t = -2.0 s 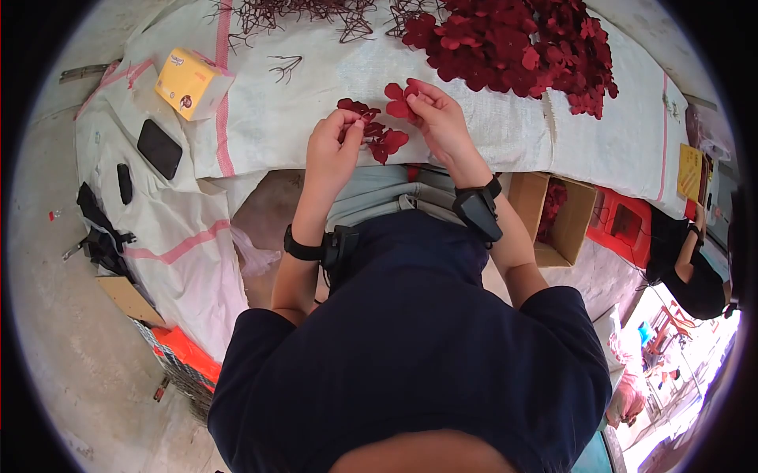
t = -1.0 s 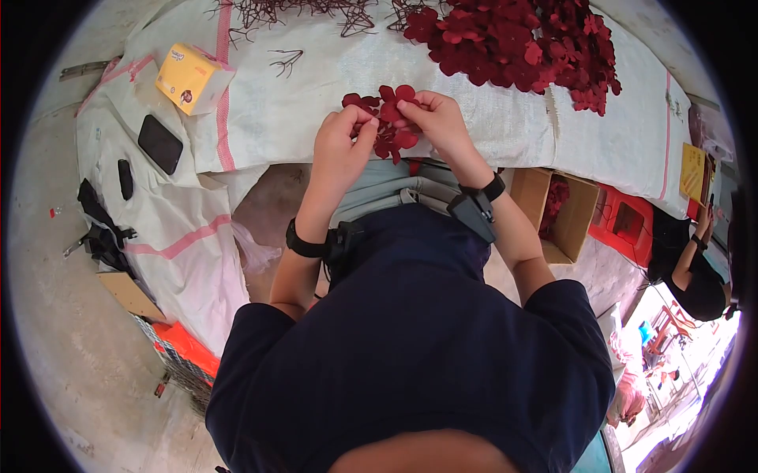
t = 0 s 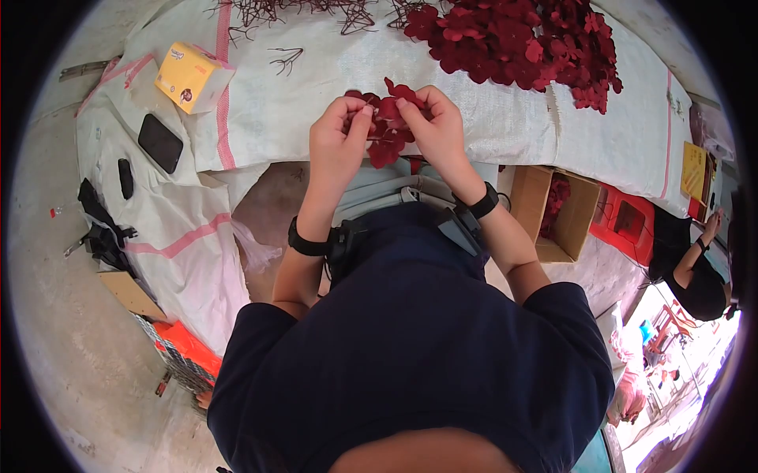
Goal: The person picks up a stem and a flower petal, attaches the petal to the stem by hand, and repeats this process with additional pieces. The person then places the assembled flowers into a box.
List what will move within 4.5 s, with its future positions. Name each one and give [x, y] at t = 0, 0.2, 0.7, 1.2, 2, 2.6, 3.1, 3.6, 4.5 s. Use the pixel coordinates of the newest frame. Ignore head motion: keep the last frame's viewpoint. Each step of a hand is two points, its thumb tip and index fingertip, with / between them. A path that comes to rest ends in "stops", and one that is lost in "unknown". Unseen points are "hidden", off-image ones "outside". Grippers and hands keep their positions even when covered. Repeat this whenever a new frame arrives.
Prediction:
branched stem with red flowers: [379, 130] [383, 127] [386, 121] [385, 123] [373, 116] [372, 120] [377, 120] stops
red fabric petal: [398, 99] [395, 103] [398, 98] [399, 107] [409, 96] [387, 112] [393, 104] stops
right hand: [400, 103]/[403, 105] [398, 106]/[399, 107] [410, 98]/[410, 94] [397, 112]/[397, 110] [410, 98]/[412, 96] [387, 111]/[387, 110] [389, 107]/[395, 114] stops

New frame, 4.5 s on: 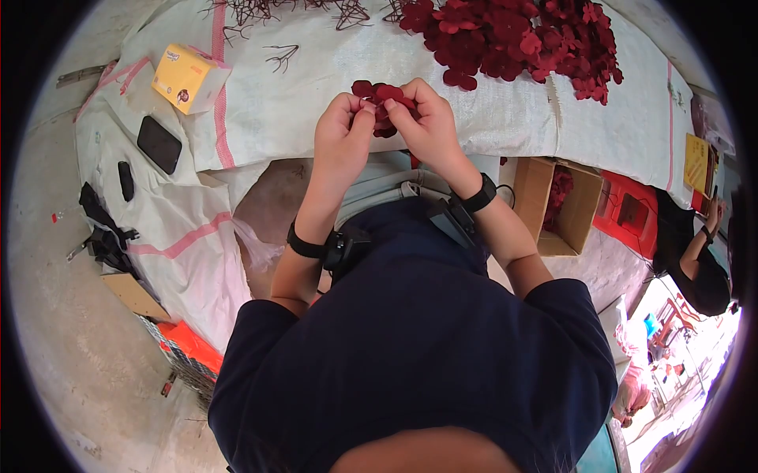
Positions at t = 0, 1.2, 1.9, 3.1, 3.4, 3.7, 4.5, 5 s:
branched stem with red flowers: [375, 112] [355, 112] [380, 129] [388, 121] [388, 122] [389, 123] [390, 130] [388, 131]
red fabric petal: [459, 77] [462, 74] [403, 97] [394, 92] [394, 93] [394, 95] [396, 100] [398, 100]
left hand: [368, 104]/[373, 109] [345, 107]/[350, 102] [384, 108]/[385, 112] [386, 107]/[382, 111] [386, 106]/[382, 110] [386, 107]/[382, 111] [385, 110]/[383, 114] [380, 110]/[380, 112]
right hand: [388, 103]/[396, 107] [465, 80]/[471, 72] [416, 94]/[411, 92] [399, 100]/[399, 101] stops

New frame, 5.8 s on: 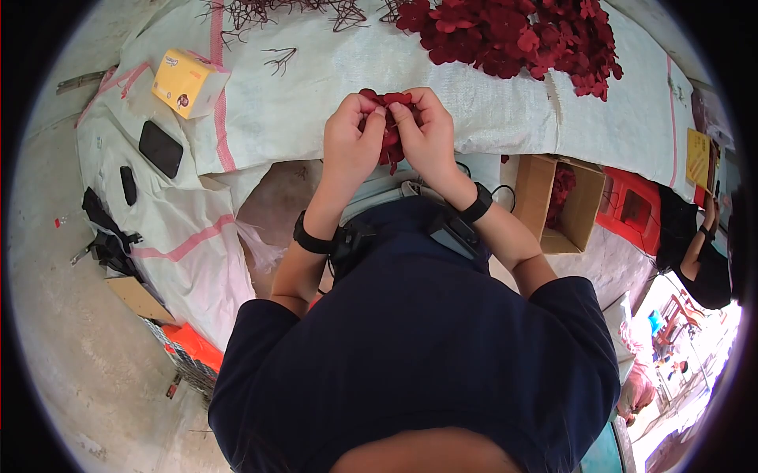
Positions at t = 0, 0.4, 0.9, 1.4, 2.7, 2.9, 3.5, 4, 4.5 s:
branched stem with red flowers: [387, 132] [388, 128] [366, 105] [380, 119] [387, 124] stops
red fabric petal: hidden hidden [472, 53] [460, 59] [396, 93] [398, 95] stops
left hand: [380, 110]/[380, 112] [381, 108]/[379, 109] [361, 99]/[361, 94] [374, 105]/[374, 103] [380, 105]/[380, 106] [378, 105]/[380, 107] [382, 101]/[386, 102] [384, 106]/[388, 104] [382, 107]/[384, 108]
right hand: [394, 105]/[395, 102] [395, 103]/[394, 100] [468, 62]/[474, 47] [463, 60]/[463, 49] [398, 96]/[396, 92] stops

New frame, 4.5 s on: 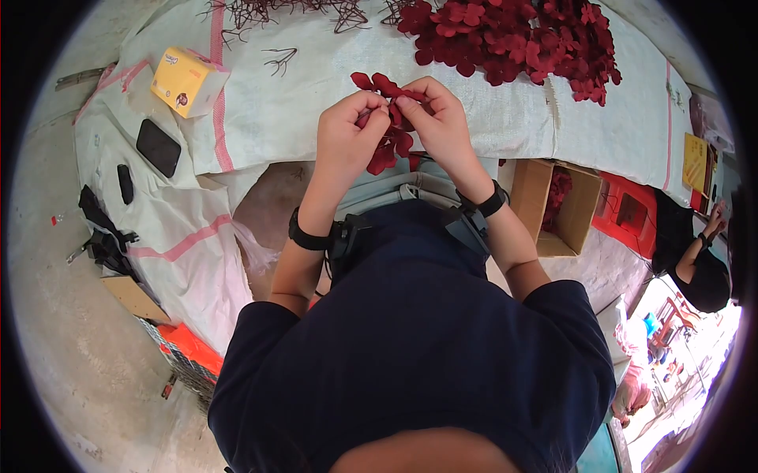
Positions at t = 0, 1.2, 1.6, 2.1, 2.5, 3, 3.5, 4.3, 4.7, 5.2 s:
branched stem with red flowers: [388, 127] [389, 129] [391, 128] [391, 132] [392, 133] [391, 129] [392, 130] [386, 72] [480, 77] [580, 242]
left hand: [383, 110]/[385, 110] [381, 110]/[385, 112] [383, 106]/[385, 110] [383, 113]/[383, 116] [383, 115]/[383, 118] [383, 111]/[384, 111] [385, 110]/[385, 111] [372, 95]/[379, 85] [422, 137]/[440, 121] [362, 103]/[377, 86]
right hand: [401, 98]/[398, 96] [400, 106]/[396, 103] [402, 101]/[400, 100] [399, 108]/[397, 107] [399, 110]/[397, 109] [401, 105]/[401, 101] [400, 108]/[401, 105] [390, 108]/[382, 106] [484, 100]/[476, 89] [563, 237]/[558, 238]

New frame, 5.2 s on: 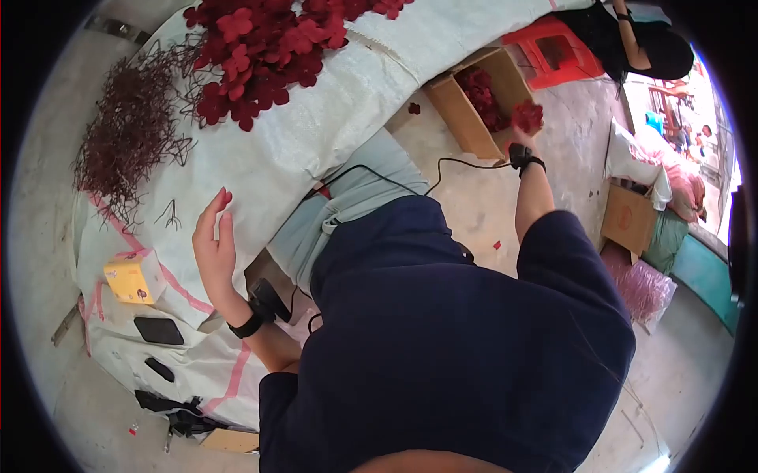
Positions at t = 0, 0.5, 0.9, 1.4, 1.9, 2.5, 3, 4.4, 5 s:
bare brown branched stem: [169, 215] [169, 215] [174, 206] [232, 161] [228, 187] [219, 191] [262, 208] [244, 215] [242, 209]
red fabric petal: hidden hidden hidden hidden hidden hidden hidden [239, 98] [253, 111]
left hand: [224, 213]/[224, 191] [174, 267]/[162, 264] [175, 219]/[171, 220] [188, 210]/[190, 200] [208, 203]/[213, 189] [203, 201]/[202, 197] [255, 203]/[261, 197] [227, 217]/[236, 216] [226, 213]/[231, 209]
right hand: [510, 127]/[506, 132] [416, 107]/[415, 114] [230, 210]/[220, 201] [226, 173]/[215, 168] [222, 206]/[232, 223] [226, 187]/[221, 184] [246, 201]/[235, 201] [251, 92]/[247, 85] [262, 103]/[262, 89]

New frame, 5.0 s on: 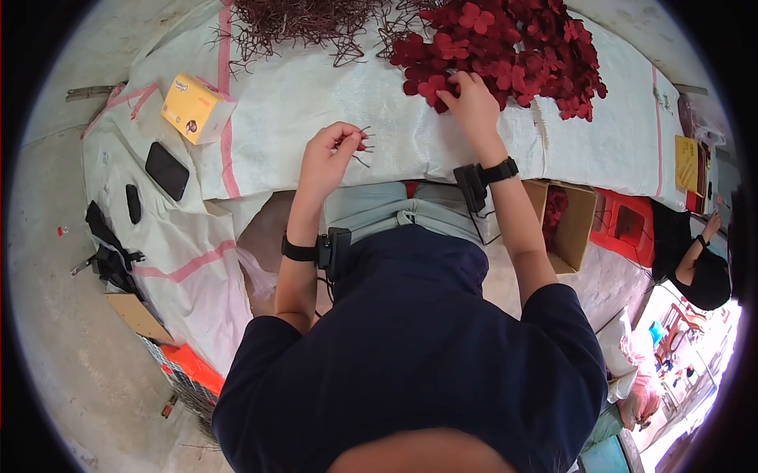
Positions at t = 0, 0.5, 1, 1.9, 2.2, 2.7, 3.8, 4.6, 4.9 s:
bare brown branched stem: [362, 145] [360, 146] [368, 149] [385, 152] [384, 151] [388, 159] stops
red fabric petal: [434, 88] [456, 81] [451, 102] [389, 121] [390, 123] [395, 123] stops
left hand: [353, 136]/[359, 137] [352, 131]/[360, 131] [362, 136]/[368, 136] [381, 137]/[385, 140] [379, 138]/[380, 142] [377, 139]/[381, 143] [380, 137]/[384, 141] stops
right hand: [447, 90]/[454, 81] [470, 88]/[474, 85] [459, 96]/[460, 93] [394, 129]/[392, 128] [394, 129]/[393, 127] [396, 128]/[399, 130] stops

